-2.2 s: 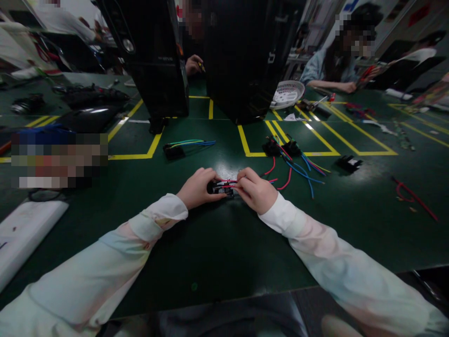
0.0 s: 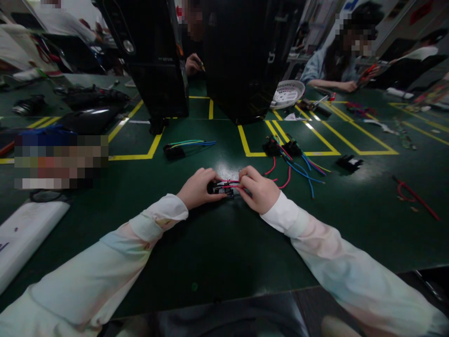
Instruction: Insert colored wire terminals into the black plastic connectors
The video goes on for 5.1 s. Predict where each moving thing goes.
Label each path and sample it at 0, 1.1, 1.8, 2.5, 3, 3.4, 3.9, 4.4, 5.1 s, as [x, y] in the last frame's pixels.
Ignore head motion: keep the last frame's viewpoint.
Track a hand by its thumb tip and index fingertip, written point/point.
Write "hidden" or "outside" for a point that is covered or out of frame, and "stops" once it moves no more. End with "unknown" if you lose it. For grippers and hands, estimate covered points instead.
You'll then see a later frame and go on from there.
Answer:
red wire: [235, 187] [223, 225] [237, 219] stops
red wire: hidden [254, 184] [243, 184] stops
right hand: [240, 187]/[240, 189] [226, 232]/[229, 227] [248, 189]/[248, 188] [246, 187]/[244, 191] [246, 190]/[245, 195] [246, 186]/[244, 191] stops

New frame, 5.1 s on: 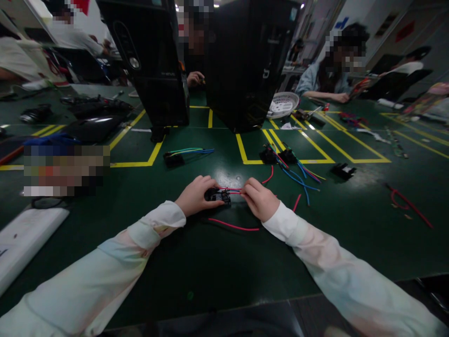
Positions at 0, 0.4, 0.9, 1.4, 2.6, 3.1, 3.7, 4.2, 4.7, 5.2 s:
red wire: [239, 194] [240, 194] [240, 194] [240, 194] [240, 194] [239, 194] [239, 194] [240, 194] [242, 192] [234, 217]
right hand: [244, 193]/[242, 198] [242, 196]/[242, 202] [243, 194]/[242, 198] [243, 195]/[241, 198] [244, 196]/[242, 197] [244, 194]/[243, 195] [244, 195]/[242, 195] [243, 195]/[242, 196] [246, 194]/[244, 195] [237, 217]/[239, 215]

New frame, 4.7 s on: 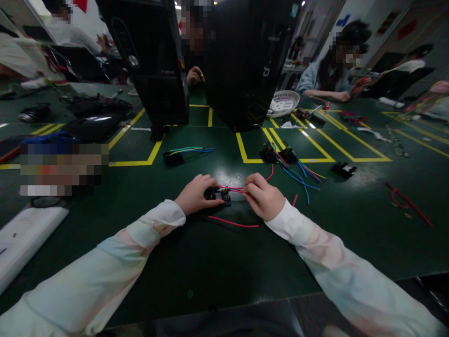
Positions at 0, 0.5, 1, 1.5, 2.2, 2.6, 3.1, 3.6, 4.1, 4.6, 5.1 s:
red wire: [242, 191] [234, 215] [244, 217] stops
red wire: [268, 179] [268, 179] [246, 190] [243, 191] stops
right hand: [246, 193]/[244, 194] [237, 216]/[239, 214] [247, 193]/[243, 187] [246, 193]/[239, 193] [244, 193]/[241, 197] stops

